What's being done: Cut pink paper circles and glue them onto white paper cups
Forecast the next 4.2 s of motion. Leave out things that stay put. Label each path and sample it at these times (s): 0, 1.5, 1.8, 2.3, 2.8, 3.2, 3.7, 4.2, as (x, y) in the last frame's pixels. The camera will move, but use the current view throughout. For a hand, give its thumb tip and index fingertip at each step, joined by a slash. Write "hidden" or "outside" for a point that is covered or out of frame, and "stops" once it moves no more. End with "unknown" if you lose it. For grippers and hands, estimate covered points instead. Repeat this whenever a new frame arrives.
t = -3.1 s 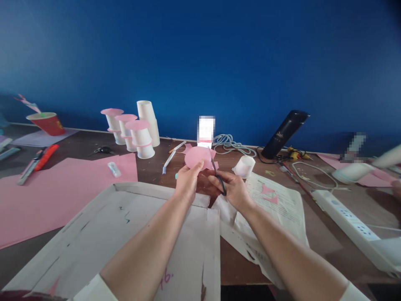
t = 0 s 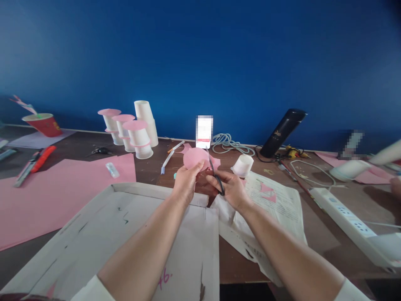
right hand: (206, 176)/(204, 174) (207, 175)/(205, 174) (208, 174)/(205, 176) (208, 175)/(205, 174) (208, 175)/(205, 174) (207, 175)/(205, 174) (207, 175)/(206, 174) (207, 185)/(216, 176)

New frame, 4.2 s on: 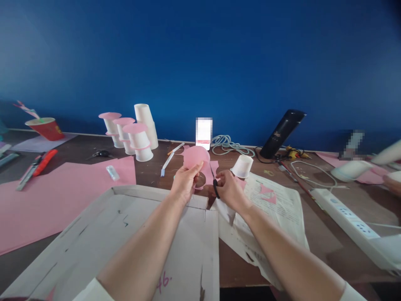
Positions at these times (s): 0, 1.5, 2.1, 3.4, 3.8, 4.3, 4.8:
right hand: (207, 187)/(216, 178) (213, 174)/(207, 171) (210, 178)/(205, 175) stops

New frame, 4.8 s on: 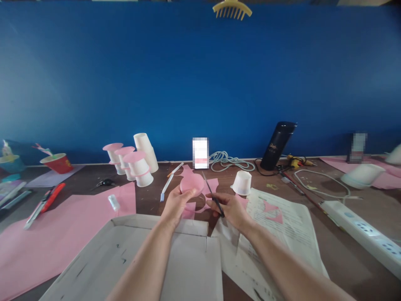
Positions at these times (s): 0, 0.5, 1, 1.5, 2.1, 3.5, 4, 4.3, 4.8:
black-handled scissors: (214, 197) (212, 199) (210, 199) (212, 198) (211, 198) (206, 206) stops
left hand: (196, 189)/(197, 186) (195, 186)/(195, 184) (195, 186)/(196, 184) (198, 190)/(199, 187) (194, 186)/(194, 183) (192, 185)/(187, 187) stops
right hand: (206, 200)/(205, 197) (205, 203)/(202, 199) (205, 202)/(201, 198) (207, 201)/(203, 197) (205, 201)/(202, 199) (200, 214)/(197, 207) stops

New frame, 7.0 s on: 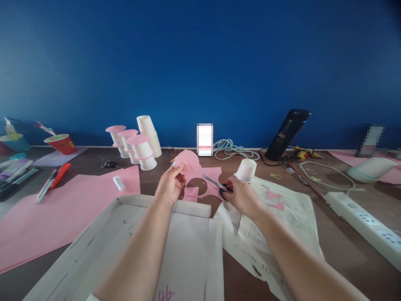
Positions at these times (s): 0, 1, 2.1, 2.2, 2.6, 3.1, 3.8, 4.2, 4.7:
pink paper circle: (185, 163) (207, 185) (206, 184) (207, 184) (212, 184) (210, 189) (211, 191) (215, 190) (216, 190)
teal glue stick: hidden hidden (192, 174) (197, 175) (206, 178) (211, 181) (211, 183) stops
left hand: (184, 164)/(180, 167) (207, 184)/(203, 180) (194, 173)/(193, 173) (198, 173)/(197, 173) (206, 178)/(206, 175) (213, 181)/(212, 179) (213, 185)/(213, 181) (212, 184)/(214, 181) (214, 186)/(218, 180)
right hand: (223, 191)/(225, 187) (215, 187)/(217, 178) (214, 185)/(214, 177) (215, 186)/(214, 177) (217, 180)/(215, 179) (215, 182)/(210, 182) (213, 185)/(211, 181) (216, 183)/(215, 181) (215, 182)/(216, 182)

